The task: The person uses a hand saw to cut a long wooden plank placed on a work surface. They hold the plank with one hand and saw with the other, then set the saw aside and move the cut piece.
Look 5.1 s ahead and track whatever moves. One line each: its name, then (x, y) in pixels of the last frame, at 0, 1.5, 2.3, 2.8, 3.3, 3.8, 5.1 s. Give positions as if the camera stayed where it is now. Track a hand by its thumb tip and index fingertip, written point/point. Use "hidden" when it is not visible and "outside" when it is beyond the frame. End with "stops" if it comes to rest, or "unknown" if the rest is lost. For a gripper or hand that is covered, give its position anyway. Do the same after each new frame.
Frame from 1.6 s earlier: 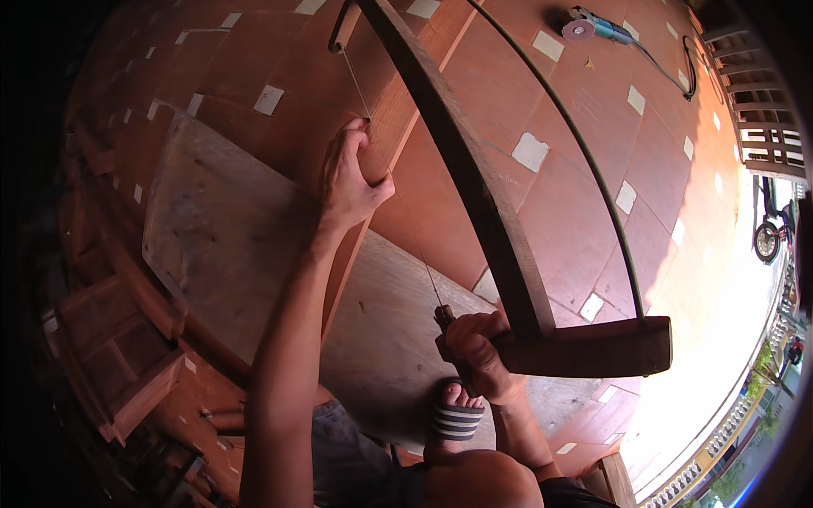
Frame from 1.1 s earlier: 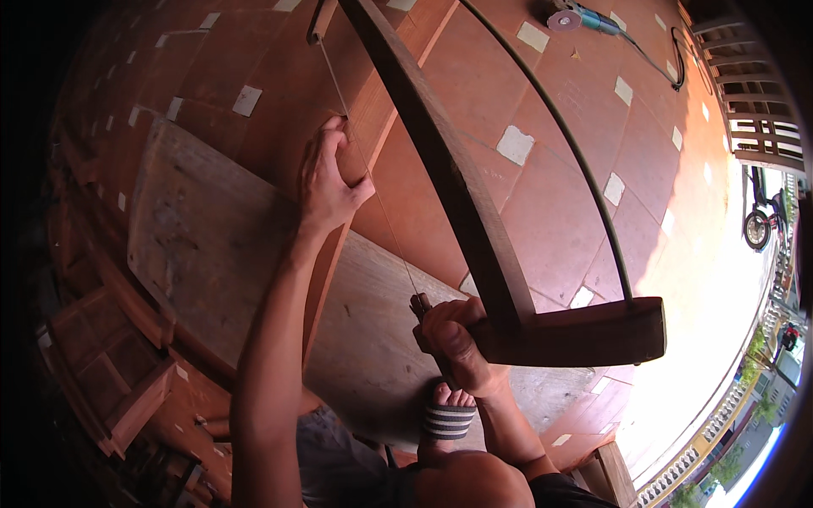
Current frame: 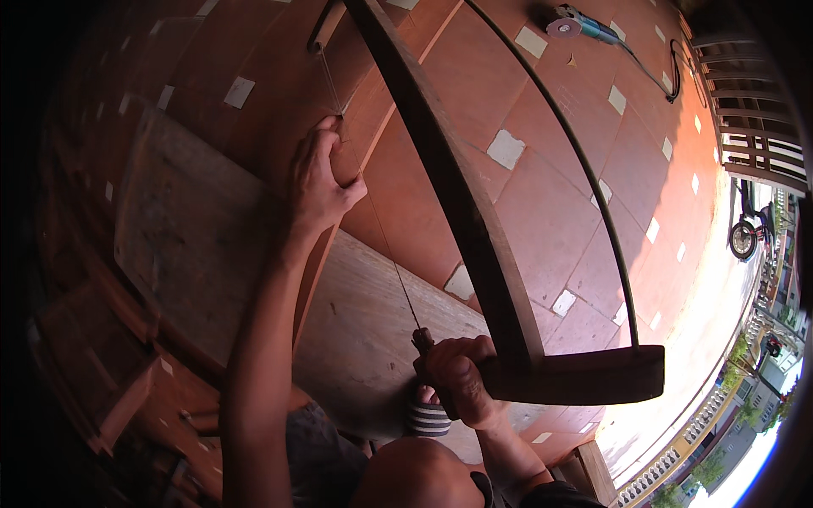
wooden frame saw: (443, 165) (468, 212) (438, 153) (479, 229) (434, 143) (424, 105) (435, 184)
long reddish wooden plank: (349, 146) (336, 156) (337, 155) (338, 154) (343, 153) (345, 156) (317, 164)
left hand: (354, 175)/(335, 145) (351, 191)/(309, 160) (352, 185)/(317, 158) (348, 186)/(312, 154) (350, 182)/(313, 148) (363, 186)/(325, 159) (349, 187)/(317, 161)
right hand: (449, 354)/(445, 365) (467, 406)/(469, 411) (437, 300)/(440, 322) (478, 420)/(473, 425) (428, 271)/(422, 296) (410, 200)/(406, 226) (448, 323)/(446, 342)

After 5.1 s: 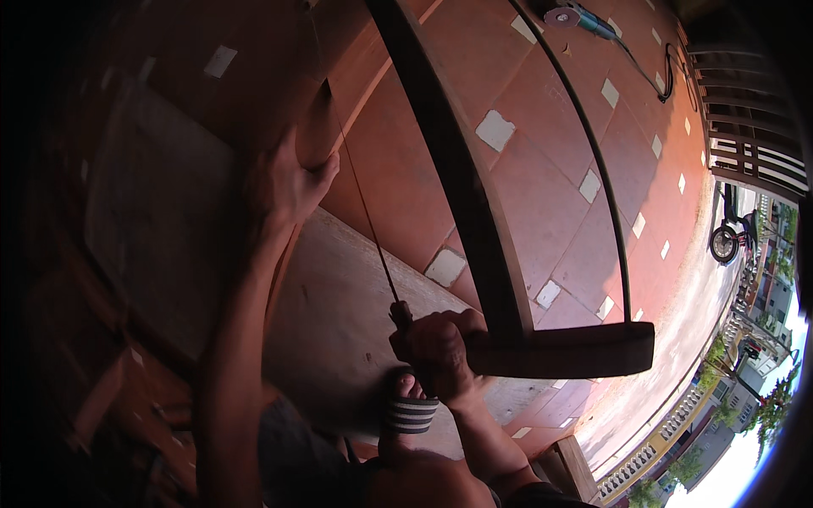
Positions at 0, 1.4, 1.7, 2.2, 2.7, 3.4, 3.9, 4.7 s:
wooden frame saw: (451, 152) (504, 113) (477, 53) (494, 58) (546, 156) (570, 87) (647, 237) (564, 264)
long reddish wooden plank: (319, 127) (332, 141) (335, 132) (343, 134) (339, 132) (338, 140) (344, 124) (306, 191)
left hand: (351, 155)/(319, 125) (360, 154)/(332, 130) (361, 150)/(333, 128) (365, 151)/(335, 127) (363, 148)/(334, 121) (362, 146)/(331, 125) (343, 137)/(309, 116) (208, 300)/(196, 288)
right hand: (450, 307)/(444, 329) (464, 280)/(458, 310) (435, 170)/(429, 201) (445, 173)/(437, 203) (491, 399)/(485, 415) (525, 310)/(512, 335) (574, 379)/(578, 389) (429, 310)/(442, 300)

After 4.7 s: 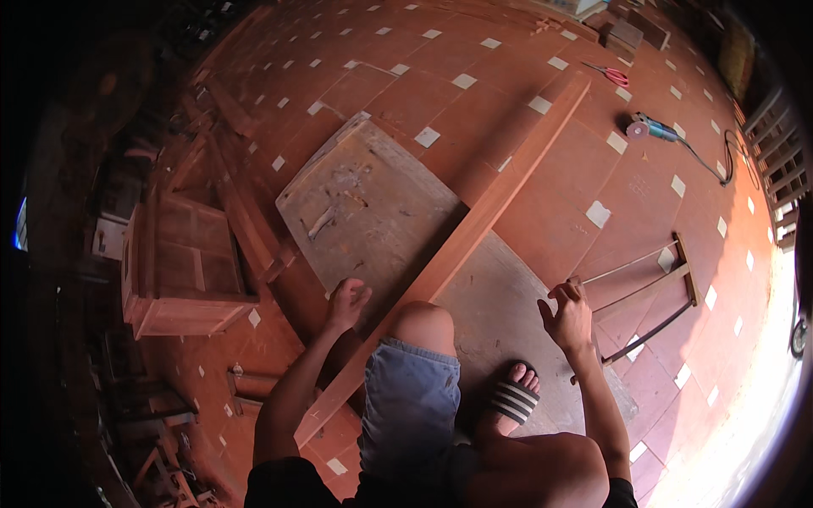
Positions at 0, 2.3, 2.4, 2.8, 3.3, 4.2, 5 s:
long reddish wooden plank: (480, 218) outside (380, 44) (472, 195) (496, 222) (501, 202) (541, 163)
left hand: (372, 289)/(362, 281) (384, 287)/(327, 243) (357, 293)/(316, 265) (322, 387)/(303, 374) (353, 425)/(333, 406) (405, 349)/(384, 331) (432, 313)/(414, 290)

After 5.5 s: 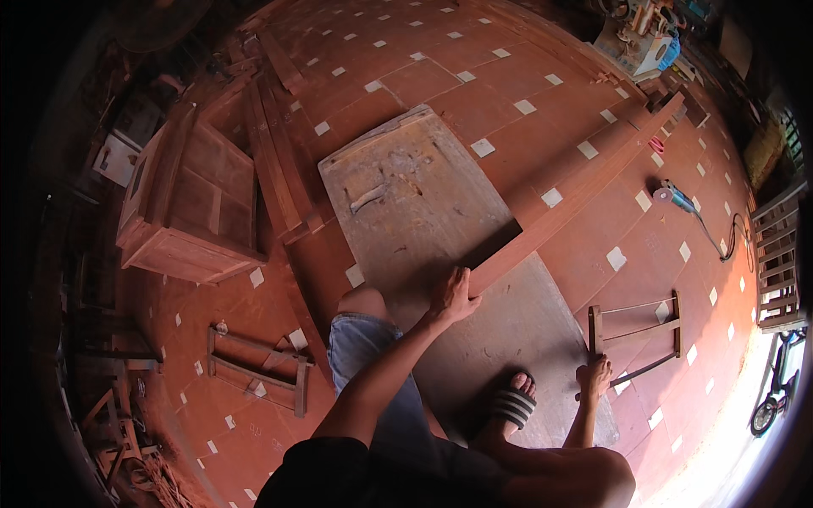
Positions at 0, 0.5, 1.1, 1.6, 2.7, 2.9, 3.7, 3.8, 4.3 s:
wooden frame saw: (639, 334) (652, 337) (664, 338) (657, 257) (634, 192) (634, 192) (635, 190) (631, 191) (626, 207)
long reddish wooden plank: (582, 193) (562, 204) (558, 218) (572, 195) (582, 195) stops
left hand: (479, 296)/(469, 272) (484, 296)/(471, 275) (484, 300)/(465, 284) (547, 234)/(539, 204) (541, 230)/(528, 206) (539, 231)/(526, 215) (539, 235)/(530, 234) (535, 234)/(526, 235) (557, 234)/(544, 208)
right hand: (592, 368)/(603, 361) (623, 379)/(624, 380) (629, 405)/(618, 418) (620, 353)/(613, 360) (628, 267)/(622, 284) (633, 264)/(627, 280) (636, 260)/(632, 275) (631, 264)/(628, 281) (615, 282)/(609, 294)

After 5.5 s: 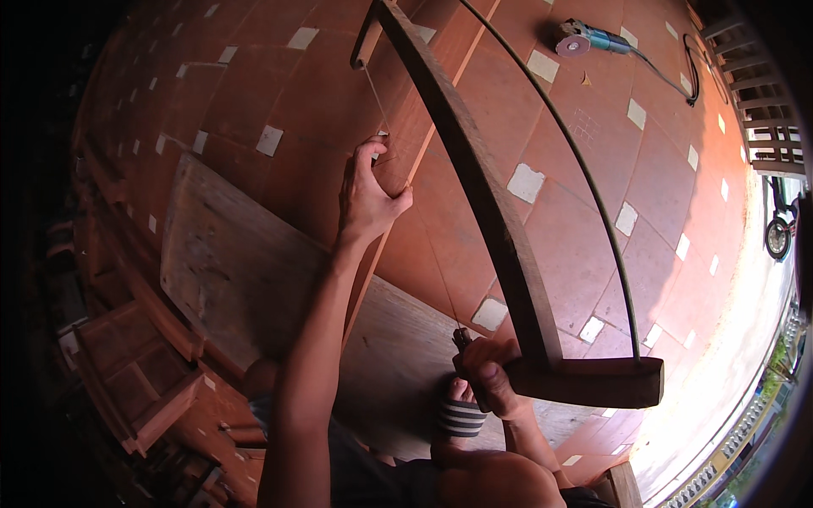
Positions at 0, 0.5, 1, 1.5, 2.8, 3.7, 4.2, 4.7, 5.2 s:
wooden frame saw: (476, 175) (480, 179) (479, 178) (477, 171) (495, 208) (507, 225) (476, 167) (465, 140) (518, 244)
left hand: (406, 186)/(384, 147) (402, 187)/(382, 153) (400, 187)/(382, 153) (401, 188)/(383, 156) (401, 188)/(382, 158) (402, 191)/(369, 173) (402, 189)/(369, 173) (408, 190)/(376, 174) (398, 194)/(367, 178)
right hand: (488, 365)/(483, 383) (481, 364)/(484, 363) (479, 354)/(477, 361) (474, 339)/(474, 346) (491, 382)/(480, 389) (509, 427)/(495, 435) (472, 312)/(466, 333) (448, 250)/(447, 279) (501, 407)/(493, 415)

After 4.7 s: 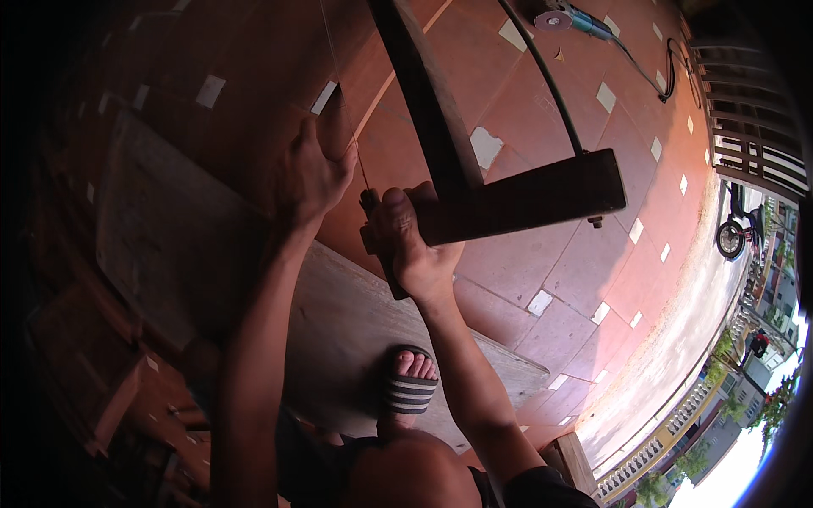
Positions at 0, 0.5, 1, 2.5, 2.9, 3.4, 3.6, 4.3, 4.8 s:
wooden frame saw: (422, 86) (473, 207) (454, 179) (472, 199) (410, 55) (444, 156) (421, 77) (423, 64) (457, 125)
long reddish wooden plank: (346, 107) (335, 113) (332, 113) (342, 114) (345, 111) (330, 117) (342, 114) (346, 117) (338, 124)
right hand: (393, 211)/(391, 245) (459, 391)/(449, 399) (454, 382)/(444, 395) (472, 403)/(449, 411) (380, 153)/(383, 188) (435, 297)/(423, 312) (386, 159)/(390, 187) (402, 165)/(404, 192) (473, 358)/(474, 375)

